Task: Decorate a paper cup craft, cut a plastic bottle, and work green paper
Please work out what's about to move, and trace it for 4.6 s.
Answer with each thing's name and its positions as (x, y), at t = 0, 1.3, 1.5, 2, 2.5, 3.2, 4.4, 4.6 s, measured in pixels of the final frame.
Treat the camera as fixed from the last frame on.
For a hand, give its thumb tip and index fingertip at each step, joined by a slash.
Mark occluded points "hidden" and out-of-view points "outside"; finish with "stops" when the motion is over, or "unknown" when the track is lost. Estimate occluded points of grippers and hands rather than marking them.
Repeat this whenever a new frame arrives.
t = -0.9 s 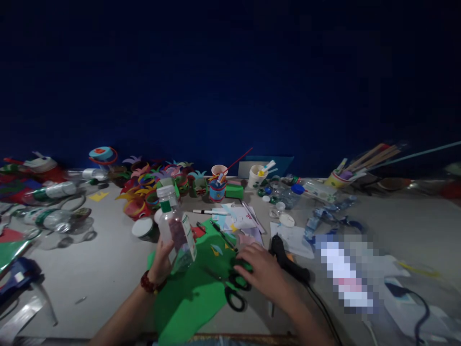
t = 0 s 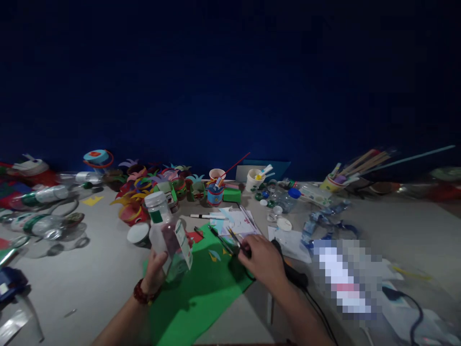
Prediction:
clear plastic bottle with green and white label: hidden (189, 249) (192, 252) (197, 255) (202, 257) (204, 254) (208, 261) (209, 261)
white bottle cap: hidden (188, 203) (193, 205) (205, 209) (212, 211) (215, 213) (226, 226) (231, 233)
slim craft knife: (250, 220) (236, 233) (235, 240) (232, 247) (228, 259) (219, 257) (216, 268) hidden
right hand: (244, 251)/(244, 252) (242, 243)/(237, 247) (241, 250)/(234, 248) (239, 256)/(231, 244) (240, 269)/(230, 255) (236, 270)/(218, 255) (236, 288)/(213, 266) (239, 289)/(217, 268)

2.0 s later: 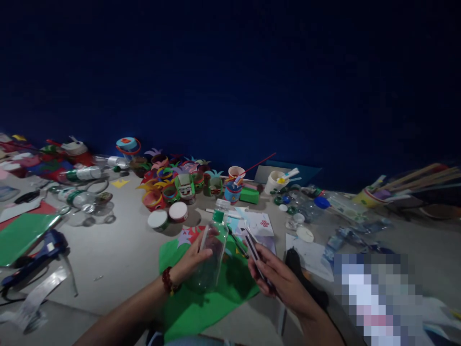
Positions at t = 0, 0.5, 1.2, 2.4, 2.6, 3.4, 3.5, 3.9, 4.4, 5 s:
clear plastic bottle with green and white label: (212, 250) (216, 252) (218, 250) (221, 258) stops
white bottle cap: (223, 206) (229, 209) (232, 211) (242, 226) (247, 234) (242, 227) stops
slim craft knife: (254, 250) (248, 262) (238, 258) (232, 269) hidden hidden hidden hidden hidden hidden
left hand: (210, 250)/(216, 231) (213, 244)/(219, 235) (212, 250)/(218, 230) (214, 261)/(219, 246) (216, 267)/(216, 242) (213, 281)/(213, 250) stops
right hand: (256, 259)/(246, 245) (255, 273)/(244, 256) (250, 272)/(233, 254) (248, 290)/(227, 263) (251, 291)/(230, 266) (245, 300)/(227, 274) (244, 300)/(227, 274) (244, 299)/(225, 273) (244, 302)/(224, 272) (242, 303)/(224, 273)

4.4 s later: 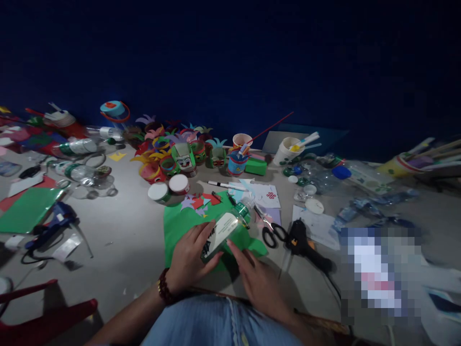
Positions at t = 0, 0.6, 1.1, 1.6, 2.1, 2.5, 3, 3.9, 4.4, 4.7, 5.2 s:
right hand: (246, 267)/(227, 241) (244, 267)/(227, 242) (243, 267)/(228, 243) (244, 269)/(227, 242) (243, 268)/(227, 243) (245, 268)/(228, 242) (241, 259)/(228, 237) stops

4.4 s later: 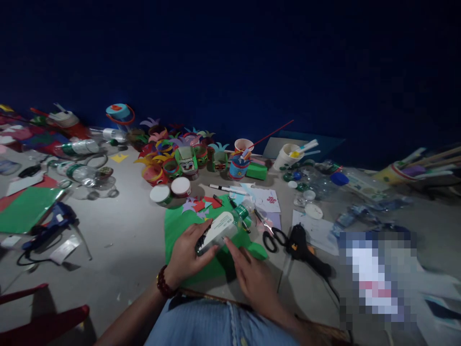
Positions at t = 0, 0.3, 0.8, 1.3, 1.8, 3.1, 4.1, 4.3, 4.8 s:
white bottle cap: (248, 204) (248, 204) (247, 204) (248, 205) (248, 204) (249, 207) (251, 209) stops

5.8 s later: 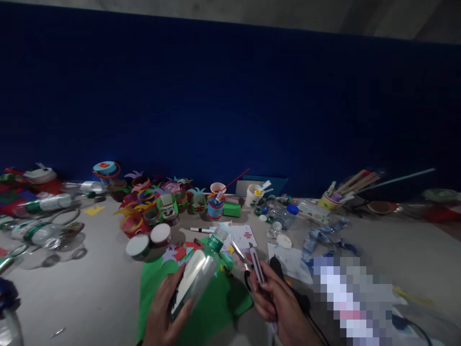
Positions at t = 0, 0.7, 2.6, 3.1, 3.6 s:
clear plastic bottle with green and white label: (197, 275) (197, 274) hidden (186, 266) (187, 268)
white bottle cap: (220, 234) (221, 235) hidden (204, 222) (200, 219)
slim craft knife: (256, 265) (260, 254) (218, 193) (221, 198) (221, 198)
right hand: (259, 280)/(251, 262) (262, 266)/(254, 247) (216, 186)/(216, 183) (237, 210)/(234, 211) (255, 272)/(256, 270)

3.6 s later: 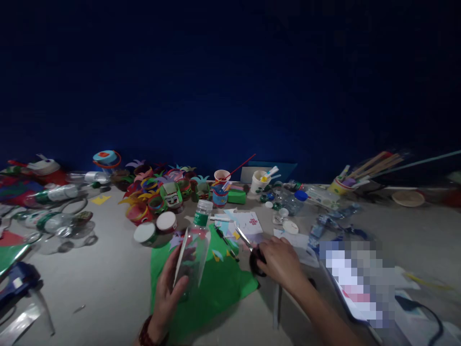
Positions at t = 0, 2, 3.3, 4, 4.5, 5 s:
clear plastic bottle with green and white label: (193, 254) (220, 215) (221, 218) (221, 213) (215, 204) (223, 216)
white bottle cap: (205, 207) (238, 169) (244, 180) (242, 172) (217, 157) (250, 182)
black-handled scissors: (252, 250) hidden (249, 251) (245, 253) (239, 254) (246, 251)
left hand: (184, 270)/(179, 246) (218, 229)/(215, 210) (218, 235)/(216, 213) (220, 232)/(214, 206) (213, 229)/(201, 199) (217, 236)/(218, 207)

